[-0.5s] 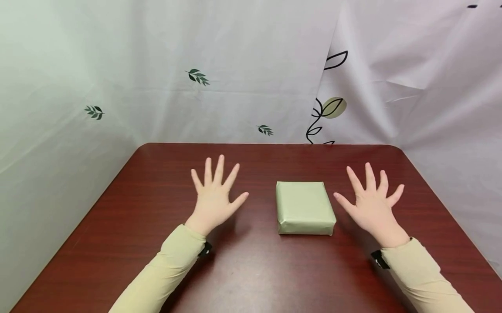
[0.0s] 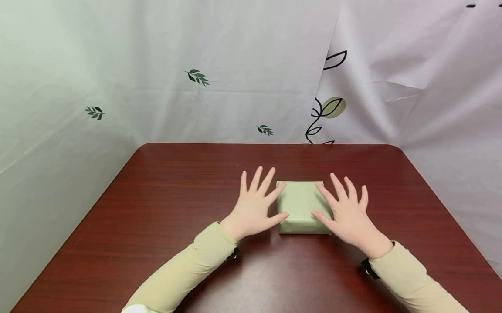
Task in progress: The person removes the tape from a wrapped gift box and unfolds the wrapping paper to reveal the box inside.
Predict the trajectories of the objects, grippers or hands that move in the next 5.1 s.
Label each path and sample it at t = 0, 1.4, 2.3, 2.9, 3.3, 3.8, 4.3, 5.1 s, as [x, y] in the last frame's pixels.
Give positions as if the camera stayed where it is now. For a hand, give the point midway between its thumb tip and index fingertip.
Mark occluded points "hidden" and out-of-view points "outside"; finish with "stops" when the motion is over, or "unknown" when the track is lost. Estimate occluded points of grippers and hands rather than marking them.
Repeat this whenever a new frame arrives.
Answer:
gift box wrapped in light green paper: [304, 207] [304, 207] [304, 204] [302, 200] [302, 199] [302, 200] [303, 193] [300, 192]
left hand: [284, 200] [283, 219] [285, 218] [277, 209] [277, 203] [279, 207] [275, 187] [272, 177]
right hand: [313, 200] [319, 224] [320, 220] [319, 213] [319, 211] [319, 210] [325, 194] [318, 179]

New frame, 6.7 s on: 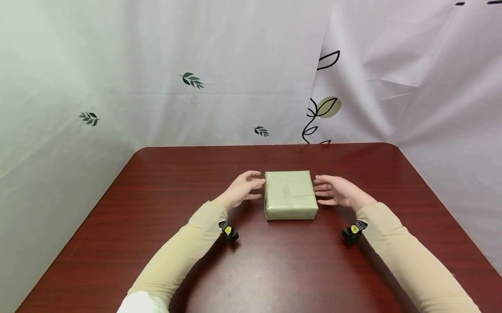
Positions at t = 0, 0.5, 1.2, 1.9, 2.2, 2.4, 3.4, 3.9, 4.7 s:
left hand: [260, 178] [275, 182] [289, 204] [288, 204] [288, 204] [288, 205] [313, 206] stops
right hand: [312, 180] [313, 186] [309, 189] [309, 189] [311, 190] [312, 192] [319, 191] [329, 199] [334, 203]

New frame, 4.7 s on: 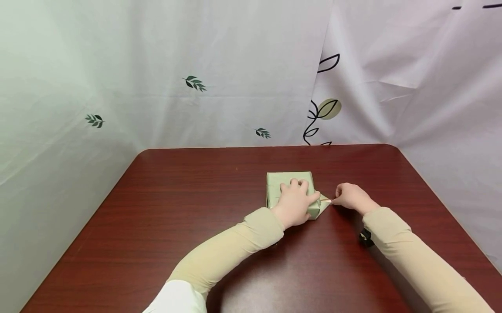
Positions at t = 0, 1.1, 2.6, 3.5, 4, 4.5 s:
left hand: [314, 207] [309, 200] [284, 212] [288, 192] [291, 192] [287, 195]
right hand: [335, 203] [318, 197] [299, 182] [292, 181] [299, 177] [298, 191]

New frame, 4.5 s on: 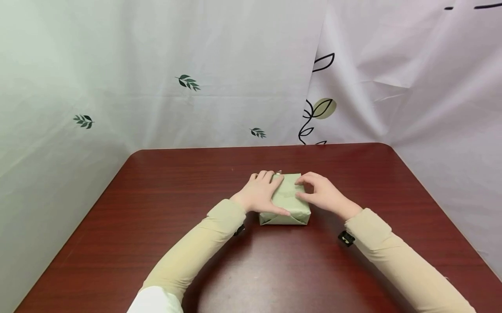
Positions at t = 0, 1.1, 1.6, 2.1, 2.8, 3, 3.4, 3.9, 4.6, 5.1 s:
right hand: [294, 191] [282, 196] [283, 197] [286, 196] [298, 191] [300, 190] [306, 189] [313, 190] stops

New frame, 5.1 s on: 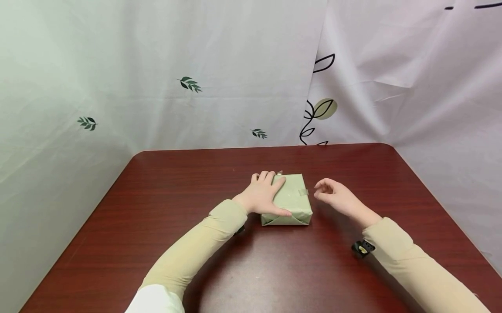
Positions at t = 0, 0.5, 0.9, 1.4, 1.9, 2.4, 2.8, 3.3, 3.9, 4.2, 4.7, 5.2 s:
left hand: [285, 197] [285, 196] [278, 196] [274, 195] [268, 193] stops
right hand: [313, 194] [305, 202] [315, 201] [308, 210] [307, 198] [309, 184] [307, 190] [304, 193] [306, 192] [307, 192] [316, 190] [324, 191]

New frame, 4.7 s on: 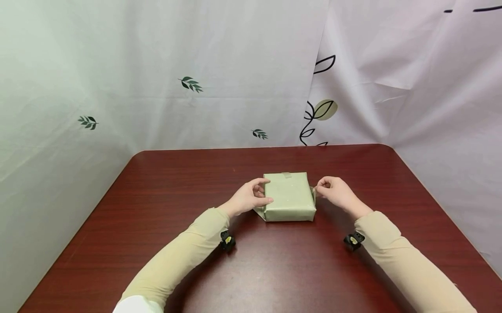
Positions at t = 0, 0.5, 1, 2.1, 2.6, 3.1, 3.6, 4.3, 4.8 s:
right hand: [316, 190] [324, 191] [333, 194] [305, 182] [297, 185] [297, 185] [296, 186] [296, 200] [301, 205]

